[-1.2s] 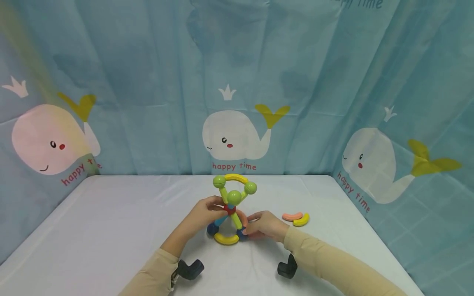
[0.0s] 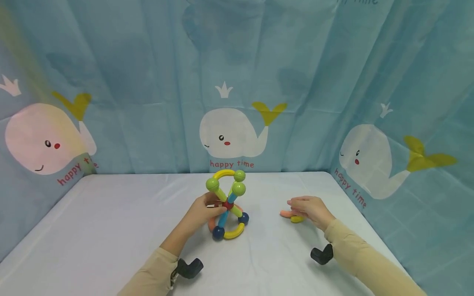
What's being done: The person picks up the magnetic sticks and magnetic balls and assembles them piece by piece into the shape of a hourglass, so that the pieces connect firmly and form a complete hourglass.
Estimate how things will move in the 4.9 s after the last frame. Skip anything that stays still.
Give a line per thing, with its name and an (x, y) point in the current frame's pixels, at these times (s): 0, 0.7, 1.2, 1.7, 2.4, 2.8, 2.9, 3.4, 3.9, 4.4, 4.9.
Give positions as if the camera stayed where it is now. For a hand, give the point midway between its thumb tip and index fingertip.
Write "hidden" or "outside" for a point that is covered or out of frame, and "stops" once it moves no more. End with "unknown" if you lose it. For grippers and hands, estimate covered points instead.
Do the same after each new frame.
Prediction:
yellow curved magnetic stick: (297, 220) (297, 220) (297, 216) (295, 214) (277, 192) (262, 183) (260, 182) (252, 182) (250, 184) stops
right hand: (286, 203) (304, 216) (297, 214) (295, 212) (273, 189) (257, 179) (256, 178) (249, 177) (245, 181) stops

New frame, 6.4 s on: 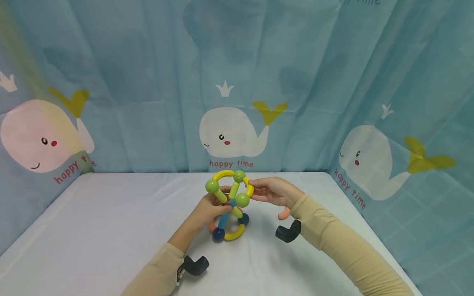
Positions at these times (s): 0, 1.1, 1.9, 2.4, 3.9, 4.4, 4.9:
yellow curved magnetic stick: (250, 187) (250, 184) (240, 175) (237, 171) (233, 174) stops
pink curved magnetic stick: (285, 214) (285, 214) (285, 214) (285, 214) (282, 213) (266, 198) (258, 195)
left hand: (228, 199) (225, 202) (205, 214) (206, 214) (208, 222) (208, 178) (210, 178)
right hand: (244, 184) (250, 195) (241, 204) (253, 193) (277, 212) (258, 197) (251, 189)

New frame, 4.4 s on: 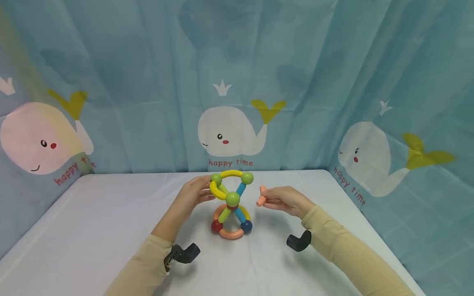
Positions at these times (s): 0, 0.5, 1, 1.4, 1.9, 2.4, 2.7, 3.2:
pink curved magnetic stick: (263, 197) (255, 193) (252, 194) stops
right hand: (257, 196) (250, 188) (247, 191) (245, 189) (245, 190) (252, 182) (248, 176) (248, 177)

